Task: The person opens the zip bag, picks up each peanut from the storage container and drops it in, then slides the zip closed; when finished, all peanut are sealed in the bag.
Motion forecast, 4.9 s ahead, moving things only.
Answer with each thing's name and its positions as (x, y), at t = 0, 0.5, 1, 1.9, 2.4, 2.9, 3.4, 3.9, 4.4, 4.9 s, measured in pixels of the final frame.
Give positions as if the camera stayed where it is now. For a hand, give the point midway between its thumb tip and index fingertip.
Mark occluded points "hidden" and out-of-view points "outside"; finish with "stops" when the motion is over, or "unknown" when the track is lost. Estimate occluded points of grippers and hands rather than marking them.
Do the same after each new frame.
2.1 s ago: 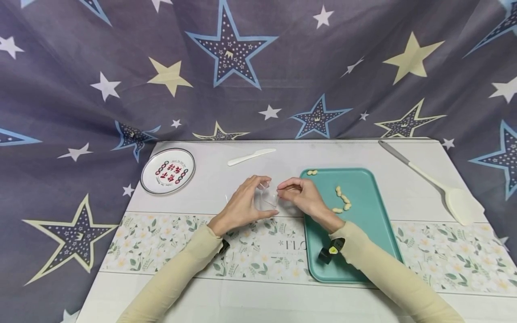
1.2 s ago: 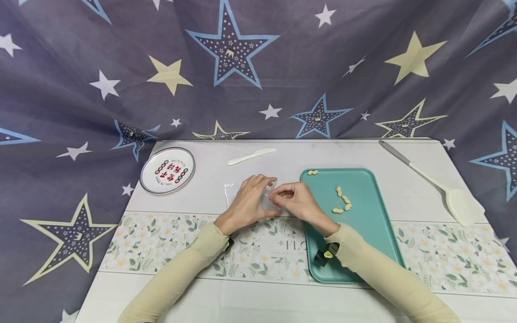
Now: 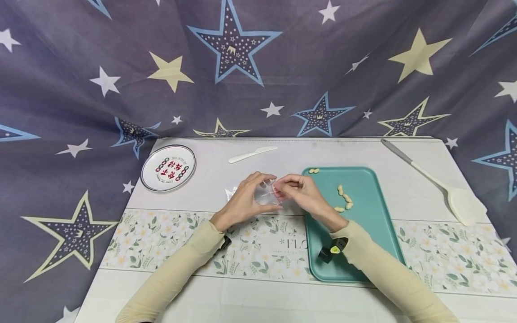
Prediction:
peanut in shell: (347, 197) (347, 197) (347, 197) (347, 197) (346, 196) (340, 190) (318, 185) (295, 186) (278, 191) (279, 193)
right hand: (271, 185) (292, 180) (325, 178) (341, 193) (341, 194) (333, 188) (312, 186) (289, 187) (274, 193) (274, 195)

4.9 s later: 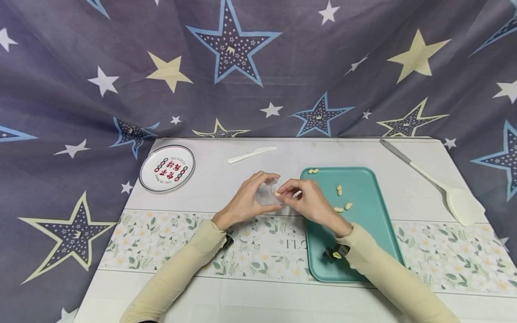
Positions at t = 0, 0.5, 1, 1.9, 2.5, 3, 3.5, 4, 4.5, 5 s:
peanut in shell: (339, 190) (339, 190) (339, 190) (338, 189) (337, 187) (330, 182) (310, 188) (291, 192) (277, 192) (276, 195)
right hand: (274, 196) (281, 194) (305, 193) (333, 185) (332, 188) (323, 183) (303, 188) (285, 193) (271, 194) (271, 197)

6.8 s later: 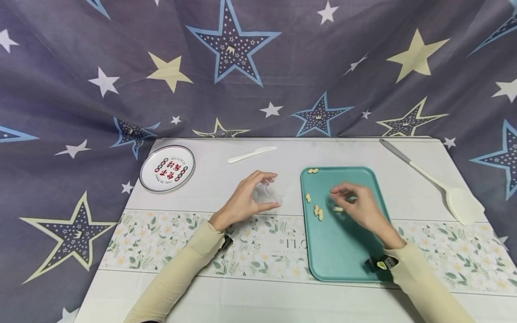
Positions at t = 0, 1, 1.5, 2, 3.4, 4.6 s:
peanut in shell: hidden (348, 204) (347, 202) (347, 201) (304, 191) (278, 194)
right hand: (326, 194) (341, 202) (340, 201) (340, 200) (298, 192) (272, 195)

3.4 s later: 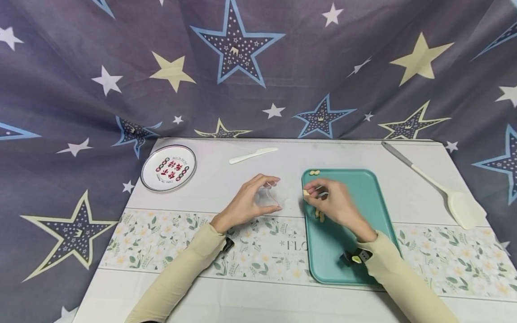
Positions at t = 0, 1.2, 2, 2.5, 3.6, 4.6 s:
peanut in shell: (306, 193) (280, 195) hidden hidden hidden hidden
right hand: (300, 193) (274, 197) (287, 190) (301, 185) (305, 174) (312, 177)

